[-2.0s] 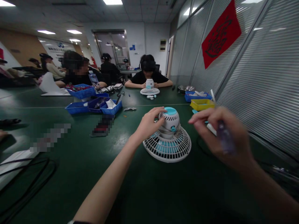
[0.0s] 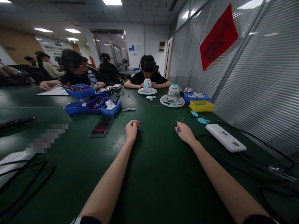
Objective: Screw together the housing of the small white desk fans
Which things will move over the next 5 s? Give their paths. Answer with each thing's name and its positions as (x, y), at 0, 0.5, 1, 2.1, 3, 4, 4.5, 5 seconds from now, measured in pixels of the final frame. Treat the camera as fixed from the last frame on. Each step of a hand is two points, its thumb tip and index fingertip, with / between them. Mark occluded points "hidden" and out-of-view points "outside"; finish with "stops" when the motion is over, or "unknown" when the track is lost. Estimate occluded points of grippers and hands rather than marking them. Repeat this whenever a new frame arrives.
white desk fan: (147, 88) (147, 88) (147, 88) (147, 88) (147, 88) (150, 111) (155, 117) (163, 126)
purple-handled screwdriver: (179, 128) (179, 128) (179, 129) (179, 129) (179, 129) (179, 129) (180, 126) (184, 124)
right hand: (176, 128)/(175, 128) (176, 128)/(175, 128) (176, 128)/(175, 129) (176, 128)/(175, 129) (176, 128)/(175, 129) (176, 128)/(175, 128) (177, 126)/(177, 128) (179, 121)/(182, 127)

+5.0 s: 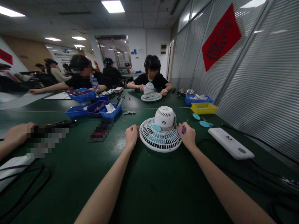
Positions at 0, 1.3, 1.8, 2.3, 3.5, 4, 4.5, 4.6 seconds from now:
white desk fan: (162, 130) (160, 144) (160, 145) (160, 145) (160, 146) stops
purple-handled screwdriver: (185, 128) (181, 124) (171, 117) (170, 117) (178, 121) (172, 118) (170, 121) (170, 121)
small white plastic bracket: hidden hidden hidden (159, 112) (152, 117) (151, 117) (149, 117) (149, 110)
right hand: (179, 124)/(182, 131) (174, 122)/(173, 127) (159, 117)/(168, 123) (158, 118)/(163, 121) (169, 121)/(172, 125) (164, 118)/(163, 117) (165, 124)/(162, 122) (166, 124)/(162, 122)

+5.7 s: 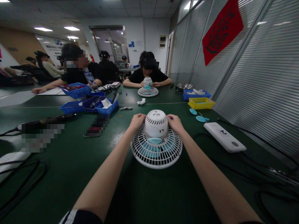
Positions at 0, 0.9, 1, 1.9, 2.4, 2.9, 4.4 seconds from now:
purple-handled screwdriver: hidden (173, 107) (174, 103) (171, 93) (174, 93) (173, 92) (171, 92)
left hand: (145, 117)/(147, 119) (141, 117)/(148, 114) (143, 118)/(148, 114) (155, 121)/(150, 113) (164, 124)/(153, 114) stops
right hand: (166, 118)/(163, 120) (168, 105)/(164, 105) (167, 102)/(163, 102) (160, 95)/(160, 102) (165, 96)/(164, 103) stops

